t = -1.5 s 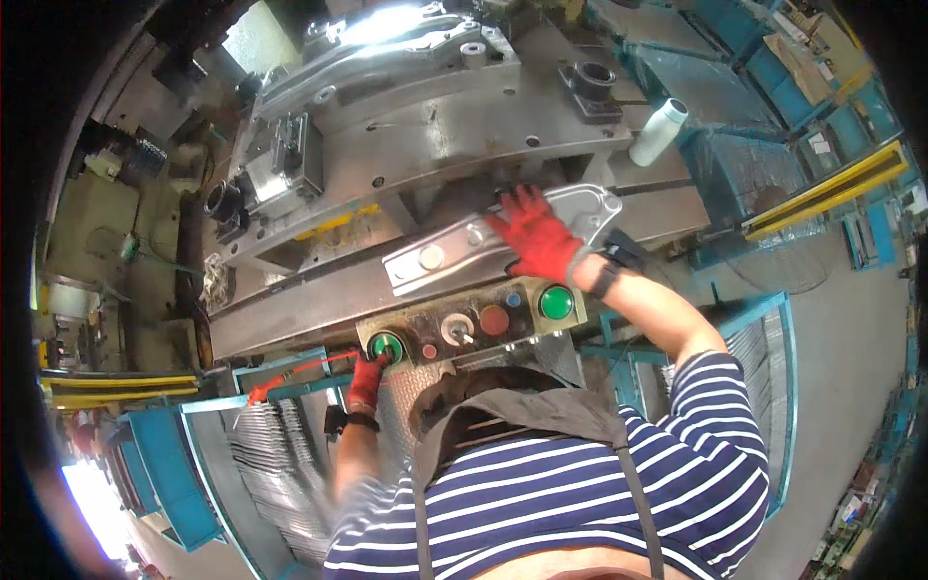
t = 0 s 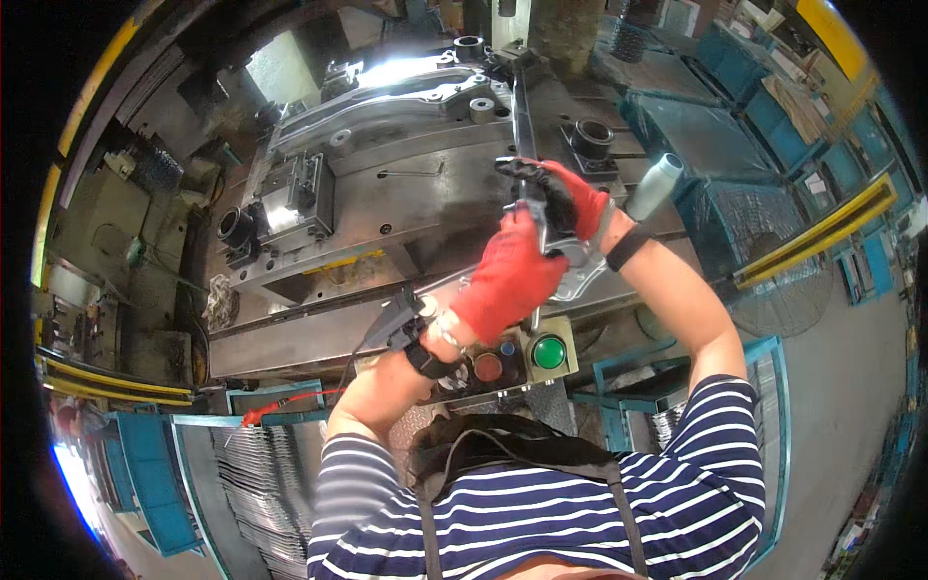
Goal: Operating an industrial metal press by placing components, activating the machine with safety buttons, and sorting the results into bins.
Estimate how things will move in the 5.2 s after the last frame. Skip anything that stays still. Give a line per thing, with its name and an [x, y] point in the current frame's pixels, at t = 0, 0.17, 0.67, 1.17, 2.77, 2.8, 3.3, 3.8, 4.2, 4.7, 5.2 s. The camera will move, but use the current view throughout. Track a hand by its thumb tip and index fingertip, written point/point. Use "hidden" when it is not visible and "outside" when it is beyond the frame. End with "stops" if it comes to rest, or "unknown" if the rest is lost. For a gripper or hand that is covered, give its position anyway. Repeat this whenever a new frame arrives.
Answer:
stamped silver metal bracket: [394, 99] [394, 99] [394, 99] [349, 106] [320, 335] stops
stamped silver metal bracket: [528, 181] [531, 166] [521, 166] [501, 173] [414, 85] [403, 84] [354, 104] [347, 110] [350, 110] [387, 103] [387, 103]
left hand: [556, 261]/[534, 213] [574, 224]/[540, 187] [536, 239]/[520, 179] [397, 93]/[392, 83] [327, 337]/[324, 305] [329, 339]/[326, 307] [319, 360]/[296, 331] [340, 371]/[316, 345] [355, 397]/[332, 377] [393, 387]/[378, 371] [384, 388]/[367, 376]
right hand: [527, 168]/[501, 167] [528, 144]/[501, 147] [515, 153]/[496, 153] [523, 171]/[505, 164] [461, 112]/[427, 73] [455, 107]/[419, 71] [412, 101]/[386, 91] [401, 105]/[383, 87] [394, 104]/[387, 87] [598, 336]/[619, 311] [549, 355]/[572, 336]

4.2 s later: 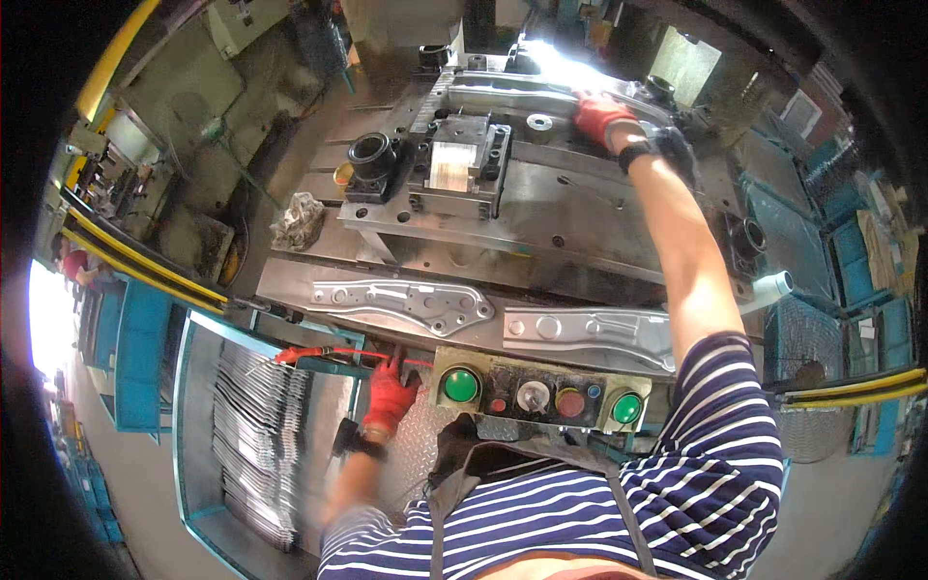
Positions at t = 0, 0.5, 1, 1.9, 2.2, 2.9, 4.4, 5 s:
stamped silver metal bracket: [539, 94] [613, 118] [613, 118] [613, 118] [613, 118] [613, 118] [572, 102] [471, 167]
stamped silver metal bracket: [599, 329] [599, 329] [599, 329] [599, 329] [614, 330] [653, 266] [682, 248] [703, 255]
left hand: [417, 378]/[399, 349] [455, 381]/[443, 358] [442, 376]/[427, 358] [435, 378]/[419, 361] [436, 376]/[422, 360] [546, 316]/[554, 247] [581, 101]/[581, 83] [465, 178]/[488, 117]
right hand: [582, 110]/[577, 88] [670, 405]/[695, 389] [613, 404]/[638, 393] [617, 406]/[635, 396] [623, 362]/[634, 315] [660, 329]/[681, 277] [685, 215]/[677, 210] [711, 208]/[692, 209]

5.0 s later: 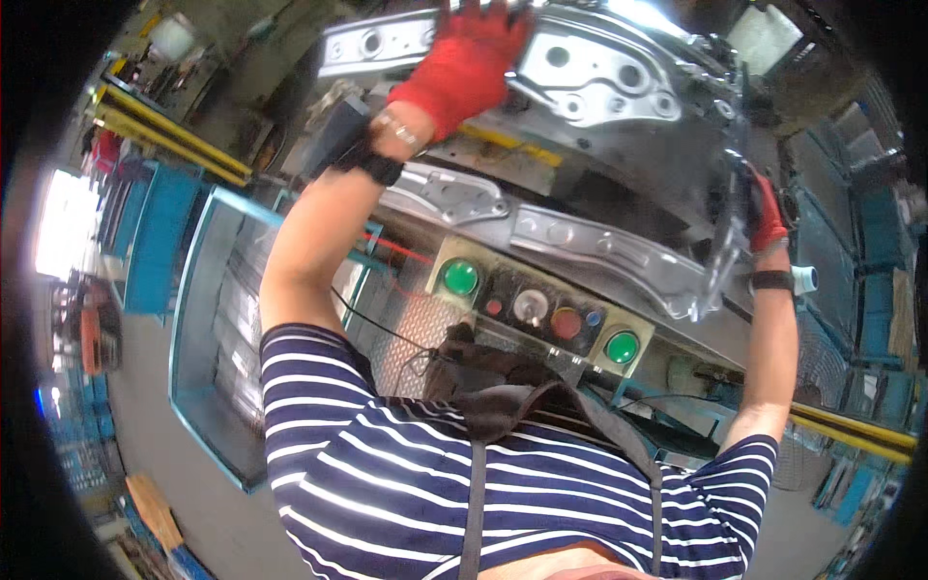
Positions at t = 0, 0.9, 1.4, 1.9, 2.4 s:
stamped silver metal bracket: [500, 51] [421, 186] stops
stamped silver metal bracket: [734, 210] [599, 12] [594, 20] [627, 36] [627, 36]
left hand: [496, 64]/[525, 11] [412, 200]/[425, 161] [411, 241]/[410, 218] [444, 283]/[440, 261] [447, 272]/[435, 255]
right hand: [750, 163]/[731, 159] [636, 38]/[630, 9] [636, 43]/[626, 22] [681, 338]/[711, 317] [618, 339]/[632, 336]

